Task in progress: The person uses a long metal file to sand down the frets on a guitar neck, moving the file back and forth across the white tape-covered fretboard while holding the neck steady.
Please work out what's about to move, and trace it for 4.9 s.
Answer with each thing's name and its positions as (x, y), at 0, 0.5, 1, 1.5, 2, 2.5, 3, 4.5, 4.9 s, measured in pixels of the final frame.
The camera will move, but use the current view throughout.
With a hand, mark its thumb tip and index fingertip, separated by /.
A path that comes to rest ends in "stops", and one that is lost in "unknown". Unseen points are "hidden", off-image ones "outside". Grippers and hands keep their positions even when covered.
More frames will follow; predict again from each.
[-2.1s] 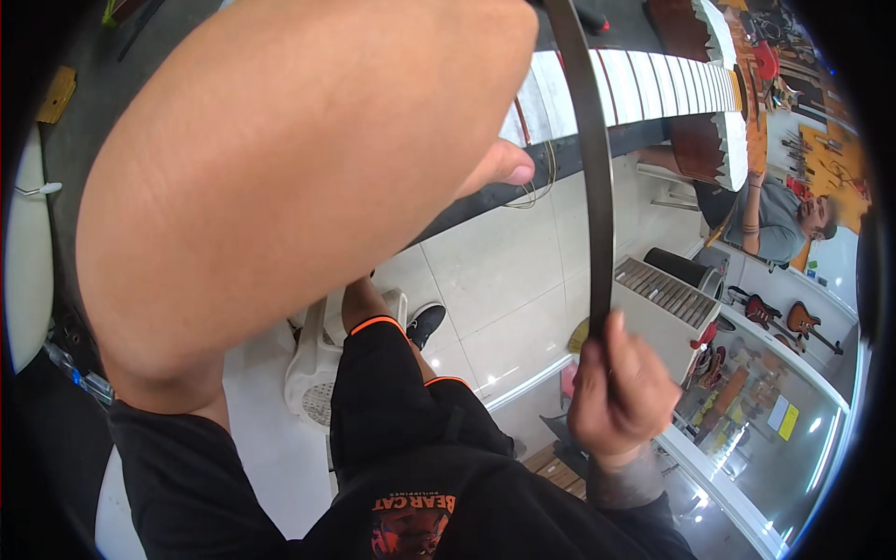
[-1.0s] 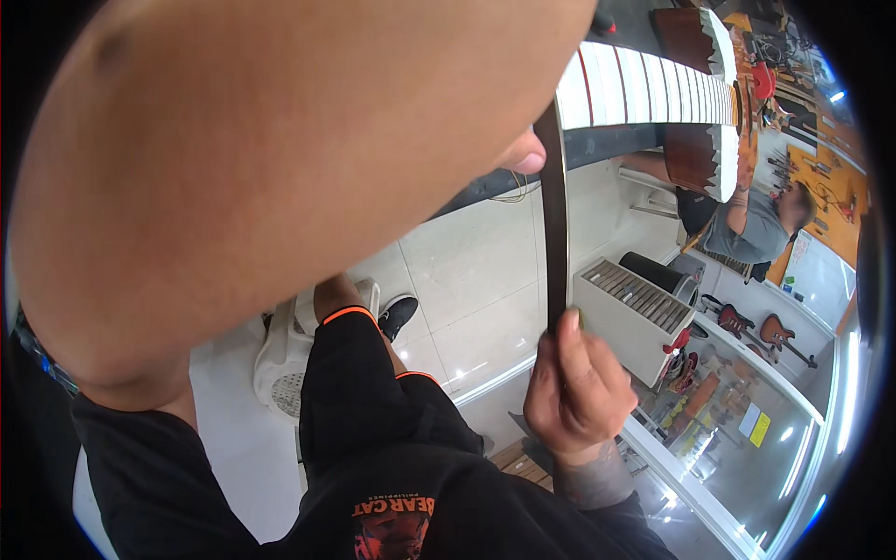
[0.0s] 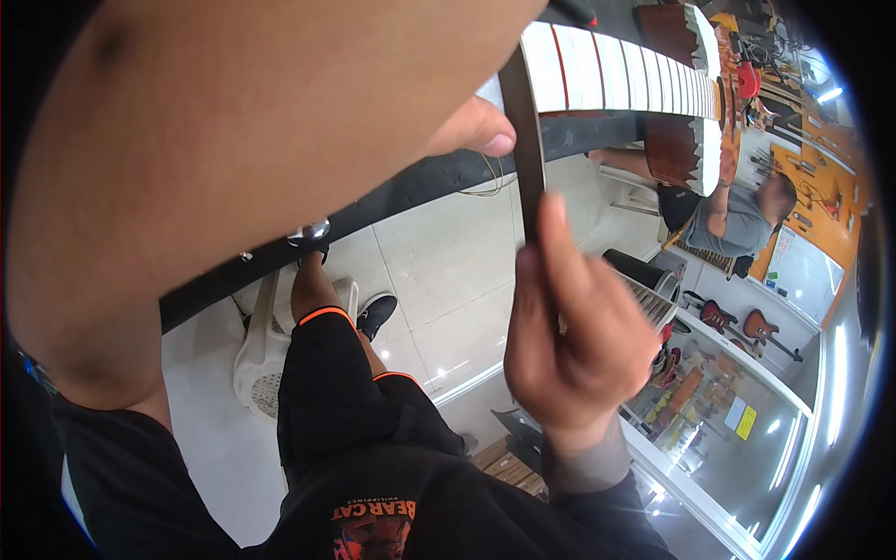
long metal file: (526, 140) (596, 206) (544, 204) (507, 210) (472, 239) (449, 279) (365, 55) (446, 204) (532, 142)
left hand: (455, 126)/(460, 11) (442, 117)/outside (386, 98)/outside (418, 121)/(415, 10) (382, 153)/(388, 13) (389, 205)/(410, 35) (399, 224)/(395, 44) (388, 197)/(403, 28) (404, 185)/(431, 4)
right hand: (533, 273)/(546, 205) (537, 373)/(554, 346) (526, 394)/(544, 353) (535, 400)/(547, 351) (521, 410)/(537, 373) (505, 419)/(518, 391) (472, 320)/(489, 214) (503, 389)/(523, 344) (538, 322)/(553, 259)

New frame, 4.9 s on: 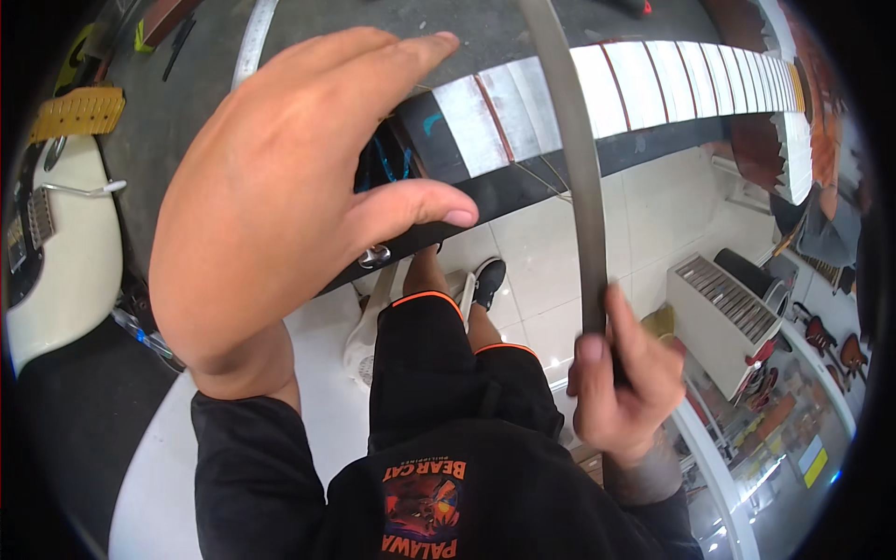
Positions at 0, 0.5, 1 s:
long metal file: (581, 161) (555, 237) (507, 161)
left hand: (439, 222)/(433, 61) (464, 195)/(417, 83) (453, 202)/(411, 89)
right hand: (583, 338)/(594, 281) (565, 411)/(576, 378) (559, 371)/(556, 320)

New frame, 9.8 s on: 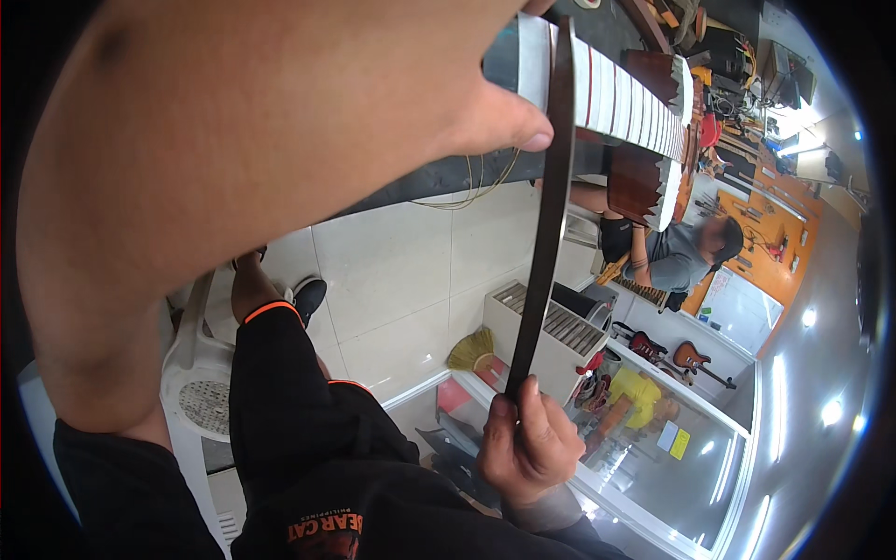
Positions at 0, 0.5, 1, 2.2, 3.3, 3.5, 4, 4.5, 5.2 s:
long metal file: (554, 203) (546, 140) (541, 190) (388, 194) (375, 110) (372, 232) (387, 262) (546, 156) (463, 235)
right hand: (492, 404)/(516, 370) (518, 312)/(548, 245) (529, 402)/(547, 347) (475, 413)/(505, 368) (476, 375)/(507, 311) (486, 421)/(508, 386) (483, 430)/(513, 388) (548, 339)/(571, 271) (489, 414)/(523, 376)

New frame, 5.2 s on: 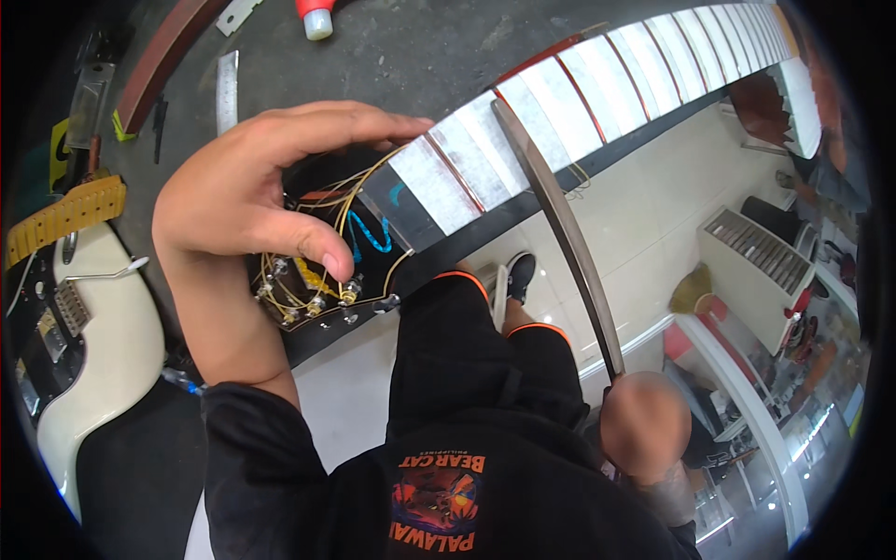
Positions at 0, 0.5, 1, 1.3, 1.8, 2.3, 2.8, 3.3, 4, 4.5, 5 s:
long metal file: (568, 235) (570, 121) (646, 208) (585, 104) (624, 135) (697, 243) (683, 214) (652, 144) (651, 159) (674, 149) (657, 214)
left hand: (344, 291)/(406, 132) (331, 248)/(412, 186) (342, 235)/(360, 222) (339, 244)/(352, 227) (334, 244)/(325, 220) (335, 232)/(332, 212) (338, 222)/(396, 218) (329, 232)/(390, 231) (338, 224)/(378, 229) (323, 233)/(359, 237) (326, 231)/(348, 208)
right hand: (608, 397)/(613, 374) (614, 310)/(601, 261) (632, 385)/(628, 369) (625, 297)/(610, 245) (637, 330)/(629, 299) (648, 391)/(648, 378) (647, 382)/(645, 365) (639, 343)/(635, 322) (639, 340)/(635, 318) (652, 342)/(660, 303) (643, 384)/(643, 367)

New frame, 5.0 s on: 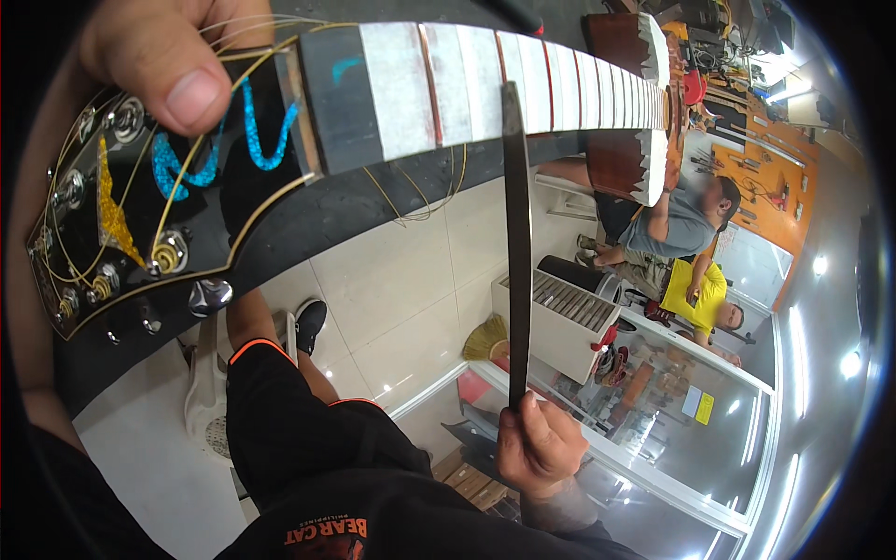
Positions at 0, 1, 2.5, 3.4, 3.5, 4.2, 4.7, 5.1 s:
long metal file: (518, 241) (526, 231) (513, 226) (393, 188) (390, 141) (382, 122) (404, 283) (409, 11)
left hand: (170, 141)/(194, 144) (189, 148)/(194, 153) (150, 164)/(199, 161) (141, 185)/(197, 182) (138, 185)/(191, 183) (137, 188)/(176, 179) stops
right hand: (506, 412)/(519, 390) (507, 399)/(518, 376) (504, 409)/(525, 372) (496, 413)/(519, 361) (488, 384)/(509, 318) (486, 368)/(500, 295) (487, 435)/(501, 405) (473, 233)/(479, 120)

